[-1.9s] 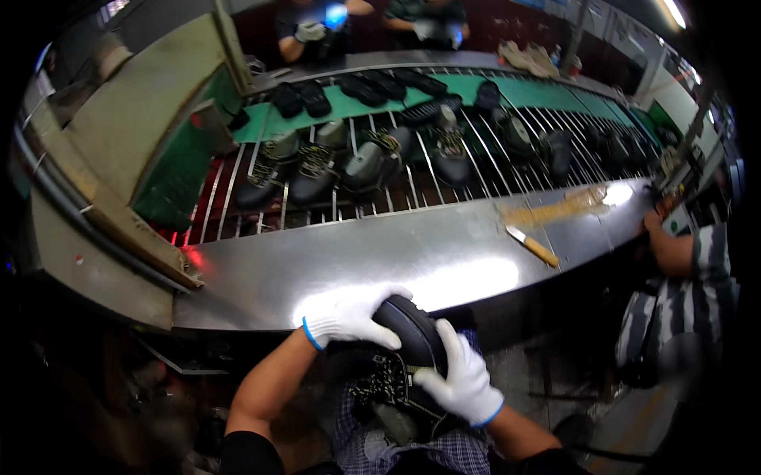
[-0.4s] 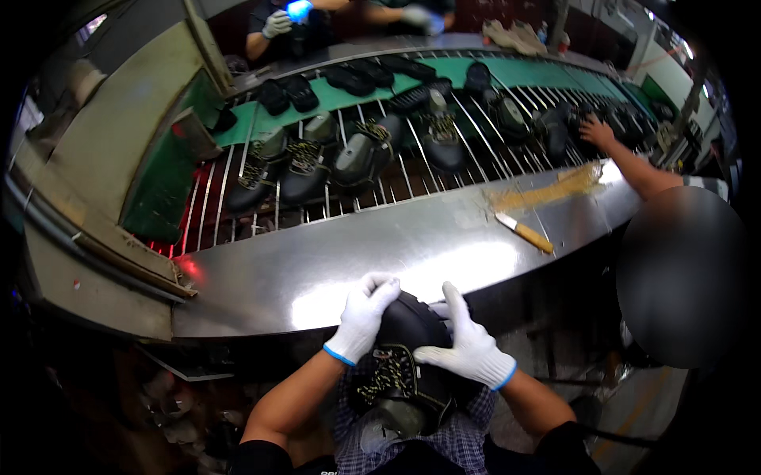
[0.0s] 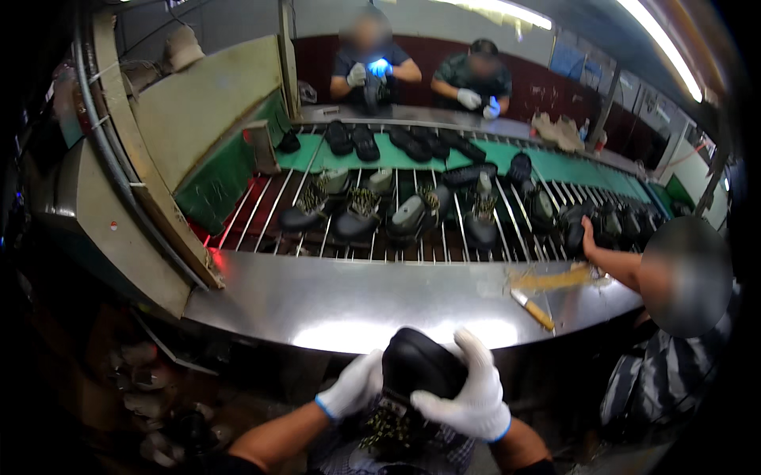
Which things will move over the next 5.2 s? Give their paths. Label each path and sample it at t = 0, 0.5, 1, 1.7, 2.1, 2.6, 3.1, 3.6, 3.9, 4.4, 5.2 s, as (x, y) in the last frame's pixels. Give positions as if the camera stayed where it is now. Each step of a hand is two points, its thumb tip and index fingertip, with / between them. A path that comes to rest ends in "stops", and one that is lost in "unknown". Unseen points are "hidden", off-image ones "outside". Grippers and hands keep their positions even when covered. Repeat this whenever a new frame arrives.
black safety shoe with sole and yellow laces: (411, 389) (398, 315) (415, 318) (454, 324) (385, 268) (359, 263) (392, 287) (412, 408) (411, 399) (418, 395) (595, 266)
left hand: (377, 345)/(400, 345) (388, 359)/(372, 277) (426, 358)/(400, 291) (452, 343)/(428, 287) (395, 259)/(377, 223) (371, 248)/(347, 224) (403, 305)/(373, 250) (428, 453)/(445, 448) (416, 452)/(433, 448) (409, 454)/(432, 450) (461, 215)/(465, 192)
right hand: (412, 398)/(453, 331) (438, 366)/(448, 284) (518, 291)/(482, 259) (475, 291)/(467, 277) (418, 222)/(410, 191) (397, 271)/(399, 247) (452, 300)/(431, 280) (470, 426)/(464, 407) (462, 411)/(461, 403) (445, 398)/(461, 392) (603, 228)/(609, 222)

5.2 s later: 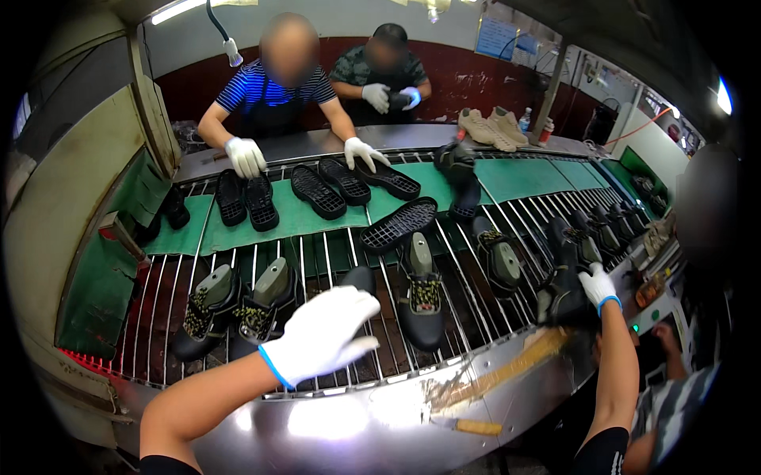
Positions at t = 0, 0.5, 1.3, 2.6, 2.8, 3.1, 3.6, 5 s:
black shoe upper on a last: (498, 256) (498, 256) (498, 256) (525, 421) outside outside outside outside
black rubber sole: (465, 198) (459, 189) (368, 318) (377, 411) (377, 411) (368, 396) outside hidden
black rubber sole: (398, 224) (398, 224) (398, 224) (171, 415) (168, 427) stops
left hand: (368, 346)/(369, 311) (413, 392)/(409, 368) (342, 232)/(336, 236) (208, 458)/(180, 436) (353, 403)/(327, 367) (360, 340)/(363, 339) outside outside
right hand: (577, 272)/(584, 259) (453, 227)/(459, 207) (441, 390)/(430, 375) (528, 442)/(502, 428) outside outside outside outside

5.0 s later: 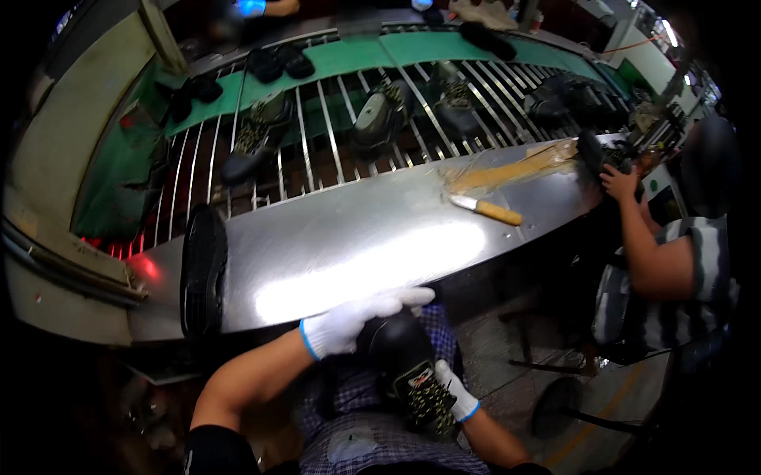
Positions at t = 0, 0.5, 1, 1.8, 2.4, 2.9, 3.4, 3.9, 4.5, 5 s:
black shoe upper on a last: (408, 368) (353, 354) (269, 339) (301, 376) (305, 426) (340, 402) (349, 396) (355, 385) (298, 434) (306, 383)
black shoe upper on a last: (454, 104) (454, 104) (454, 92) (498, 139) stops
left hand: (398, 302)/(424, 296) (367, 337)/(343, 243) (339, 326)/(306, 261) (391, 370)/(357, 272) (333, 365)/(316, 354) (340, 352)/(335, 299) (359, 352)/(359, 305) (377, 385)/(349, 324) (332, 331)/(339, 323) (289, 290)/(316, 295)
right hand: (436, 358)/(403, 371) (425, 319)/(407, 315) (453, 132)/(476, 99) (490, 259)/(482, 213) (374, 398)/(351, 324) (385, 357)/(378, 262) (401, 358)/(396, 278) (412, 343)/(406, 259) (332, 389)/(326, 268) (344, 389)/(367, 322)

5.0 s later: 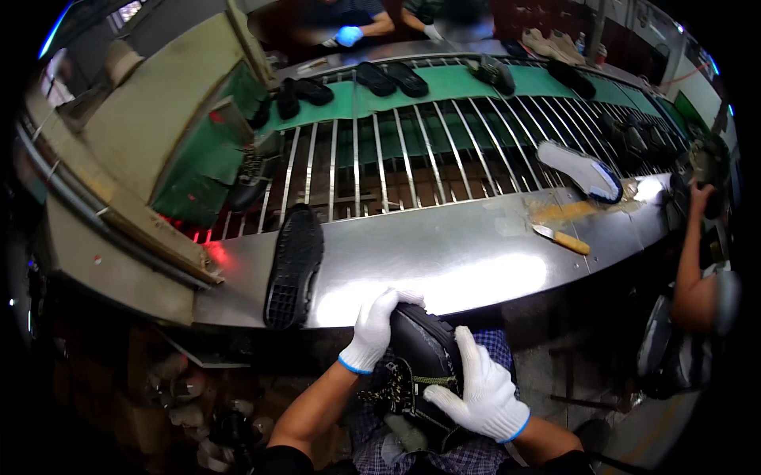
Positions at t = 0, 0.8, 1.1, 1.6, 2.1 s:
black shoe upper on a last: (414, 374) (433, 368) (434, 386) (424, 377) (443, 384)
left hand: (396, 292)/(418, 300) (438, 299)/(441, 302) (453, 311)/(451, 313) (426, 290)/(431, 282) (444, 300)/(448, 278)
right hand: (433, 389)/(467, 327) (456, 367)/(479, 326) (466, 352)/(473, 323) (446, 384)/(465, 324) (451, 391)/(486, 301)

